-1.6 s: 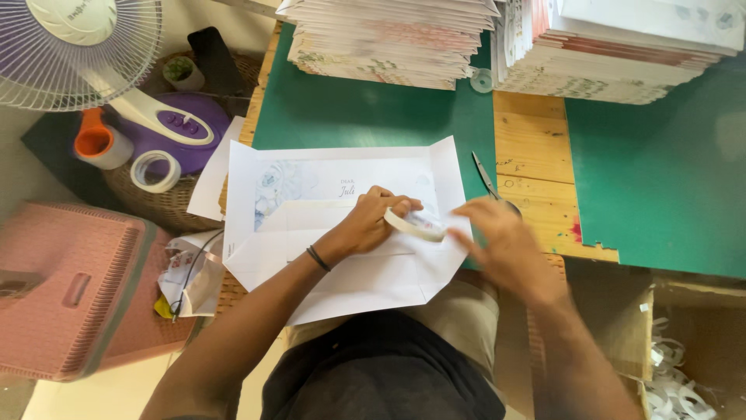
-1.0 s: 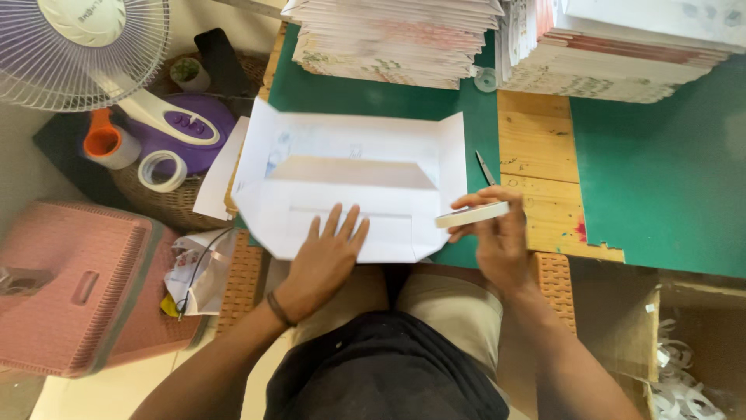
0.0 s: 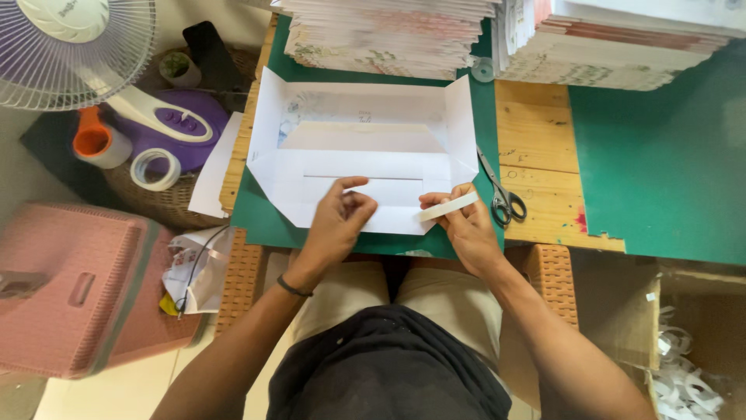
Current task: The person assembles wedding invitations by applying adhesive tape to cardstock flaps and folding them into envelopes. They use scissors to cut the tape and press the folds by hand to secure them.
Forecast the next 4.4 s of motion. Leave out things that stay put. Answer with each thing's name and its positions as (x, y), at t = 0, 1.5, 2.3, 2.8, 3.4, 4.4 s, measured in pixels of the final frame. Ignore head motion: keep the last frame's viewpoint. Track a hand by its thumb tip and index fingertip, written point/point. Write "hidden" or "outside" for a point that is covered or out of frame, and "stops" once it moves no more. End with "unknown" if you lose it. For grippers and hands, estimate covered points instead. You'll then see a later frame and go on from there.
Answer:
thin white tape roll: (448, 208) (458, 248) (445, 242) (445, 199) (448, 203) (505, 145)
black-handled scissors: (500, 194) (500, 194) (501, 188) (539, 186) (458, 210) (477, 192)
left hand: (378, 206)/(373, 185) (306, 232)/(262, 156) (432, 224)/(430, 226) (428, 191)/(416, 224) (433, 192)/(421, 212) (342, 181)/(313, 141)
right hand: (446, 199)/(449, 201) (444, 232)/(436, 229) (495, 211)/(498, 204) (536, 207)/(538, 178) (495, 212)/(479, 207) (483, 173)/(484, 160)

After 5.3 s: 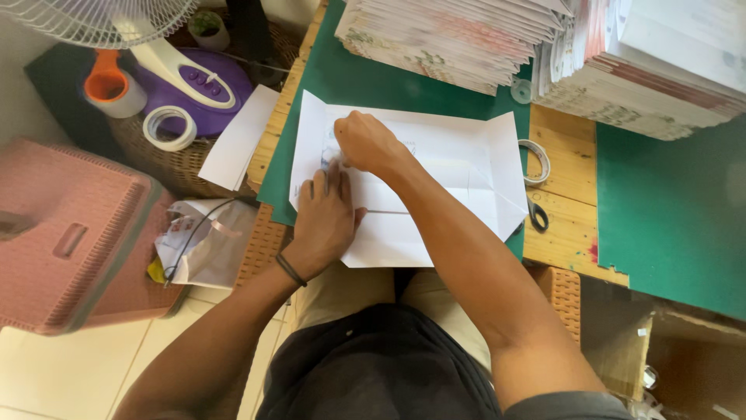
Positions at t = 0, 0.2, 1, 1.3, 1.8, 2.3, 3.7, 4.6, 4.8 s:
white printed cardstock envelope: (408, 189) (410, 188) (408, 185) (397, 155) (406, 153) (406, 153) (406, 153) (413, 156) (415, 155)
peeled tape backing strip: hidden hidden (427, 156) (555, 207) hidden hidden hidden hidden hidden
left hand: (363, 211)/(342, 171) (364, 210)/(343, 172) (361, 207)/(341, 169) (348, 173)/(334, 135) (357, 166)/(342, 131) (358, 166)/(342, 130) (355, 167)/(341, 134) (246, 201)/(211, 179) (235, 192)/(223, 181)
right hand: (348, 160)/(353, 142) (358, 149)/(361, 142) (447, 138)/(438, 140) (579, 150)/(568, 151) (333, 218)/(338, 213) (332, 217)/(332, 205) (726, 301)/(722, 318) (485, 201)/(472, 197) (485, 201)/(472, 198)

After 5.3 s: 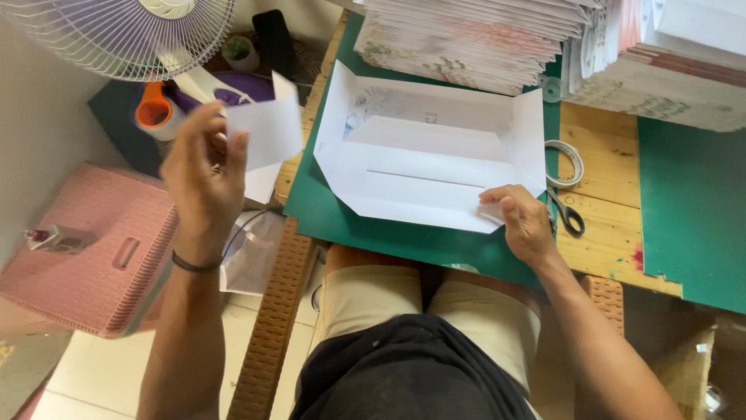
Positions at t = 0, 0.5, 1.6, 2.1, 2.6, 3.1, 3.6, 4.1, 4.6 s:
white printed cardstock envelope: (429, 154) (428, 158) (428, 158) (428, 158) (418, 159) (414, 158) (422, 157) (424, 154) (421, 162)
white rectangular card insert: (263, 128) (426, 174) (426, 176) (426, 179) (417, 180) (413, 178) (425, 179) (419, 178) (418, 180)
left hand: (240, 131)/(218, 110) (353, 190)/(354, 167) (347, 189)/(350, 166) (358, 190)/(359, 167) (423, 216)/(410, 186) (420, 207)/(403, 187) (366, 150)/(360, 126) (334, 160)/(353, 127) (357, 173)/(374, 147)
right hand: (504, 198)/(484, 200) (504, 194)/(508, 169) (496, 201)/(505, 182) (494, 202)/(499, 194) (492, 195)/(482, 178) (473, 201)/(452, 187) (375, 195)/(390, 191) (374, 191)/(391, 200) (392, 190)/(393, 192)

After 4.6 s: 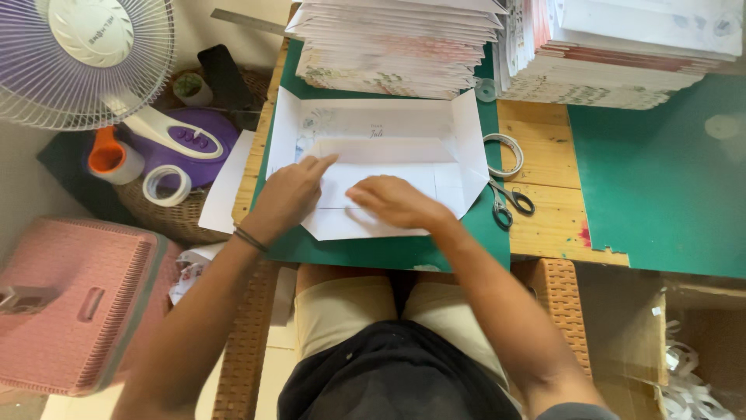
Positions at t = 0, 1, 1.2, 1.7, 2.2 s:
white printed cardstock envelope: (377, 167) (378, 165) (377, 158) (377, 153) (371, 150)
left hand: (317, 184)/(330, 157) (337, 214)/(330, 177) (329, 243)/(311, 184) (363, 178)/(319, 129) (333, 193)/(301, 154)
right hand: (351, 198)/(355, 199) (423, 214)/(422, 181) (432, 241)/(439, 194) (399, 154)/(411, 126) (416, 191)/(430, 151)

